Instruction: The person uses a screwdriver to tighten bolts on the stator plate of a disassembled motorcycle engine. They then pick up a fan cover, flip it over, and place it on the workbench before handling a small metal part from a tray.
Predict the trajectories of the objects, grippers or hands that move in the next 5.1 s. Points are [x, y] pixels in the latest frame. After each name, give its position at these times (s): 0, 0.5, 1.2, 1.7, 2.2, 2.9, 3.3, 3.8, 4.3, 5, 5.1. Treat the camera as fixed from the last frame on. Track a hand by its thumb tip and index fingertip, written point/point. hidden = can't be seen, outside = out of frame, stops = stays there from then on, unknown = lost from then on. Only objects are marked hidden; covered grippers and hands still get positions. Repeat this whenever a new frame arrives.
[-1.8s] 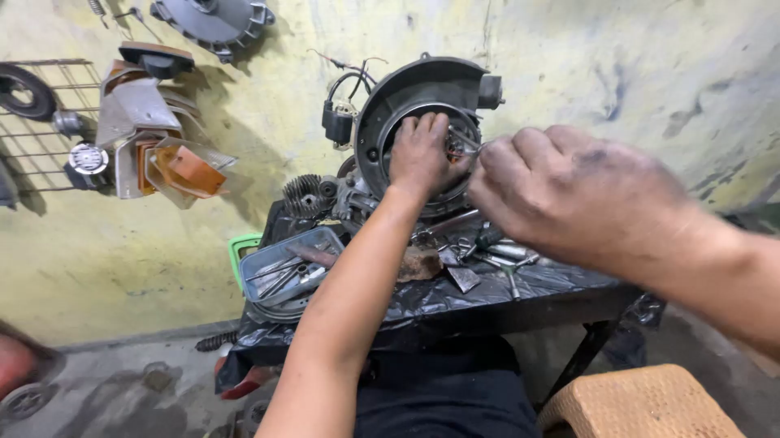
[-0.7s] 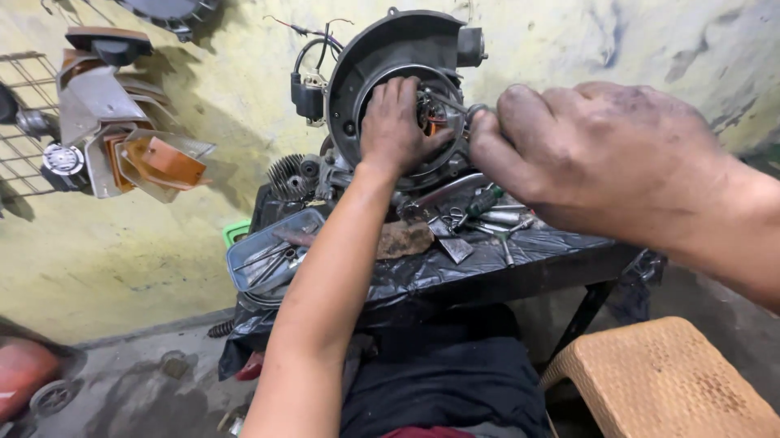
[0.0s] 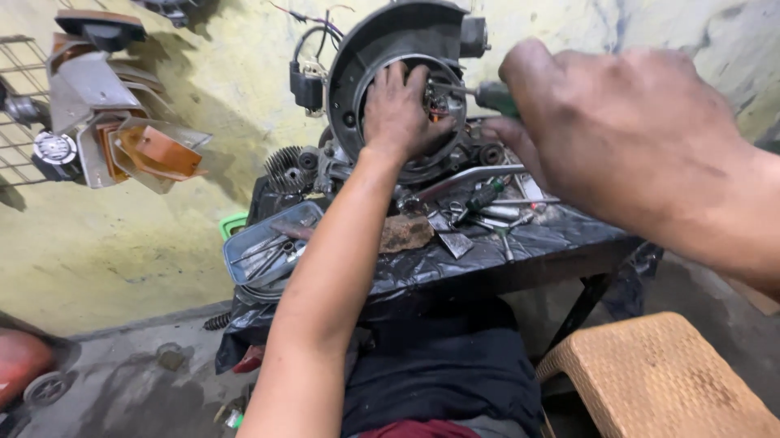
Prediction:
green-handled screwdriver: [484, 94] [474, 92] [478, 91] [453, 68] [450, 103] [406, 158] [403, 159] [400, 171] [389, 169] [379, 167] [388, 166]
left hand: [452, 119]/[425, 75] [451, 121]/[418, 73] [446, 126]/[415, 71] [424, 131]/[413, 70] [399, 144]/[366, 111] [391, 146]/[378, 123] stops
right hand: [502, 126]/[548, 84] [485, 120]/[542, 82] [494, 112]/[575, 95] [441, 84]/[490, 36] [471, 136]/[511, 88] [426, 193]/[449, 168] [424, 201]/[438, 174] [417, 216]/[424, 201] [417, 211]/[404, 193] [386, 207]/[391, 174] [384, 204]/[413, 161]

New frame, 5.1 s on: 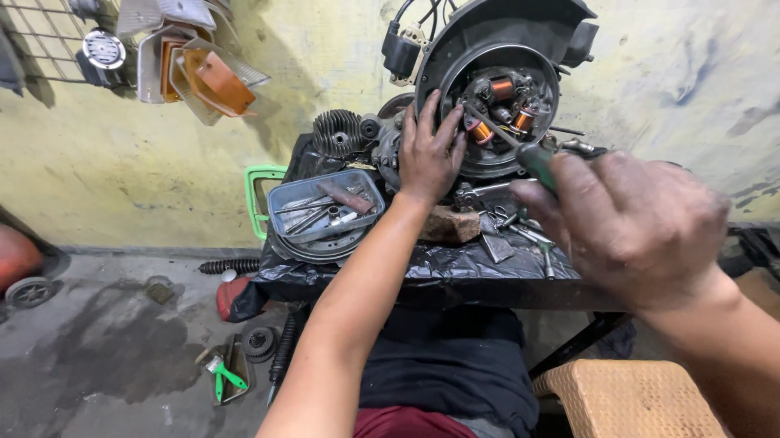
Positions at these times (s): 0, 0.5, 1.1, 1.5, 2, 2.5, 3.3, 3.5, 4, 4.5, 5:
green-handled screwdriver: [524, 152] [523, 153] [519, 158] [523, 156] [533, 158] [518, 160] [514, 173] [522, 157] [496, 157] [498, 167] [500, 178]
right hand: [509, 190]/[550, 153] [552, 194]/[539, 165] [525, 205]/[539, 168] [544, 189]/[543, 177] [528, 191]/[566, 164] [540, 202]/[532, 163] [569, 210]/[550, 195] [533, 212]/[565, 183] [482, 244]/[504, 234] [530, 200]/[497, 225] [481, 221]/[498, 213]

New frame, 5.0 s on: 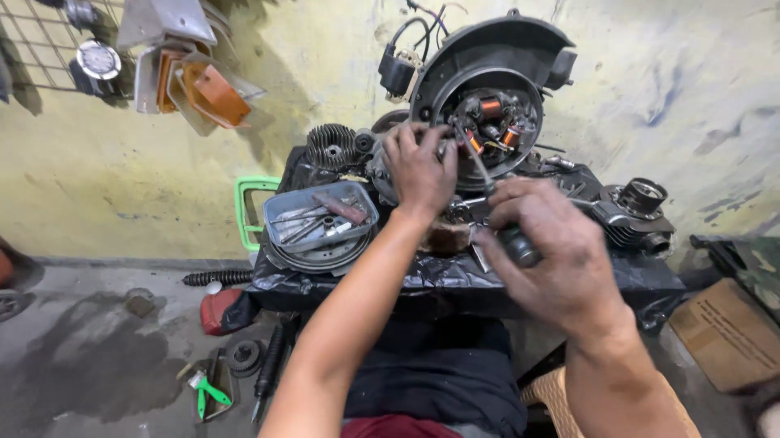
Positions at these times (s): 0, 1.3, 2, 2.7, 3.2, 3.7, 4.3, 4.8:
green-handled screwdriver: [492, 190] [562, 209] [549, 198] [555, 208] [565, 213] [587, 214] [577, 203] [577, 205]
left hand: [452, 142]/[446, 130] [507, 171]/[513, 167] [528, 172]/[540, 179] [517, 204]/[507, 187] [522, 180]/[504, 180] [528, 183]/[507, 180] [532, 178]/[505, 162] [529, 188]/[509, 190]
right hand: [475, 230]/[491, 223] [569, 242]/[612, 215] [572, 245]/[596, 224] [582, 242]/[575, 227] [592, 253]/[583, 231] [598, 241]/[606, 218] [596, 226]/[592, 222] [616, 222]/[604, 222]

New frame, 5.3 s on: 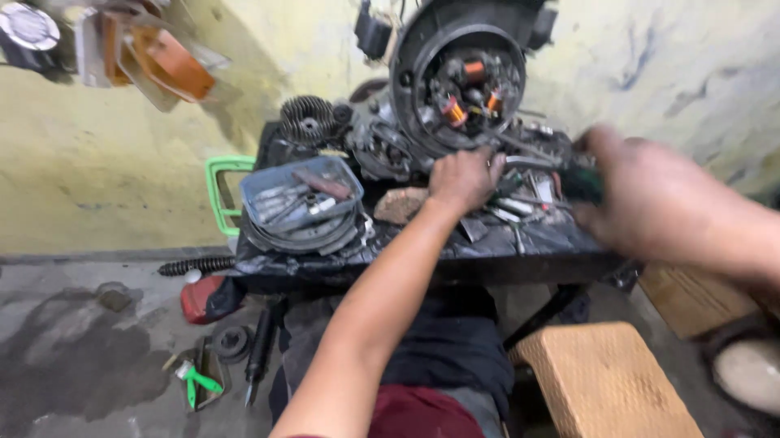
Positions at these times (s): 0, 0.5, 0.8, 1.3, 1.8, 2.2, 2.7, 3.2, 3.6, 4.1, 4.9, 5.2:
green-handled screwdriver: [564, 165] [538, 179] [536, 174] [541, 182] [535, 174] [540, 161] [548, 166] [533, 177] [533, 179] [541, 171] [546, 169] [554, 172]
right hand: [579, 210]/[586, 153] [550, 210]/[537, 179] [555, 201]/[545, 177] [564, 204]/[543, 183] [541, 177]/[575, 232] [560, 187]/[569, 182] [579, 203]/[562, 163] [557, 190]/[564, 201] [552, 197]/[564, 213] [548, 182]/[588, 218] [552, 182]/[564, 180] [560, 179]/[567, 180]

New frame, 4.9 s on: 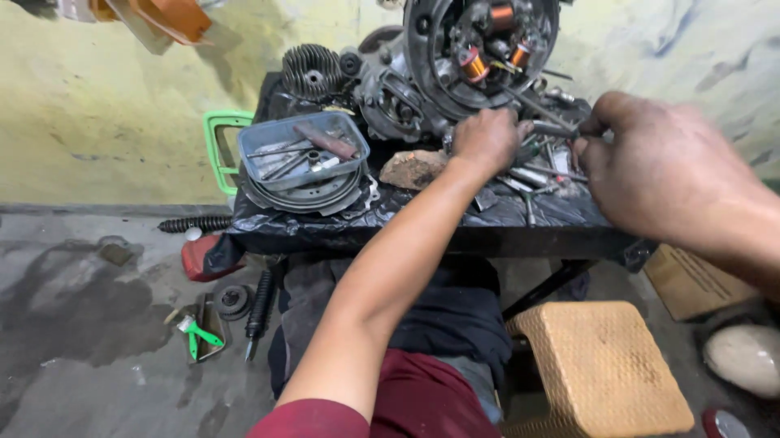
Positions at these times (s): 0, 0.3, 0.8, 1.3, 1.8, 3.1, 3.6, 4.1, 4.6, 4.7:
green-handled screwdriver: [578, 131] [585, 135] [586, 136] [571, 141] [586, 131] [623, 96] [623, 88] [615, 44] [634, 17] [624, 31]
left hand: [532, 124]/[510, 130] [533, 124]/[511, 132] [528, 130]/[509, 116] [534, 126]/[509, 133] [533, 122]/[509, 131] [549, 47]/[561, 21] [554, 44]/[555, 14] outside unknown
right hand: [584, 146]/[596, 145] [591, 143]/[598, 145] [607, 180]/[613, 161] [591, 180]/[593, 178] [605, 133]/[601, 130] [651, 154]/[649, 102] [640, 154]/[628, 87] [668, 63]/[655, 44] [644, 52]/[667, 11] [655, 89]/[667, 32]

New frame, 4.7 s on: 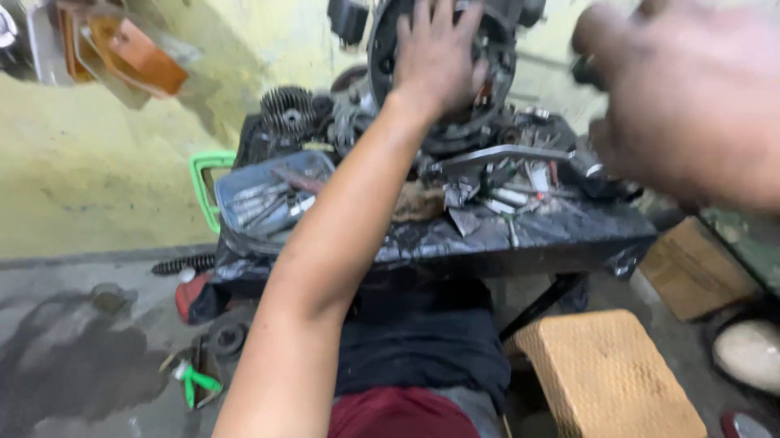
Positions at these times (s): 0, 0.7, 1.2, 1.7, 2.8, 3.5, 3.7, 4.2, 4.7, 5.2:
green-handled screwdriver: [580, 69] [582, 66] [586, 66] [598, 62] [593, 72] [578, 86] [588, 87] [582, 96] [590, 75] [575, 67]
left hand: [485, 64]/[479, 2] [497, 91]/[479, 30] [480, 111]/[471, 27] [473, 117]/[469, 27] [478, 111]/[473, 30] [480, 122]/[467, 35] [479, 116]/[470, 31] [475, 115]/[464, 27] [478, 119]/[466, 35] [472, 108]/[465, 24]
right hand: [617, 124]/[622, 68] [630, 113]/[614, 78] [618, 99]/[617, 45] [637, 110]/[645, 27] [643, 109]/[629, 71] [622, 106]/[623, 98] [605, 116]/[623, 78] [611, 114]/[599, 88] [638, 86]/[628, 73] [605, 80]/[621, 87]

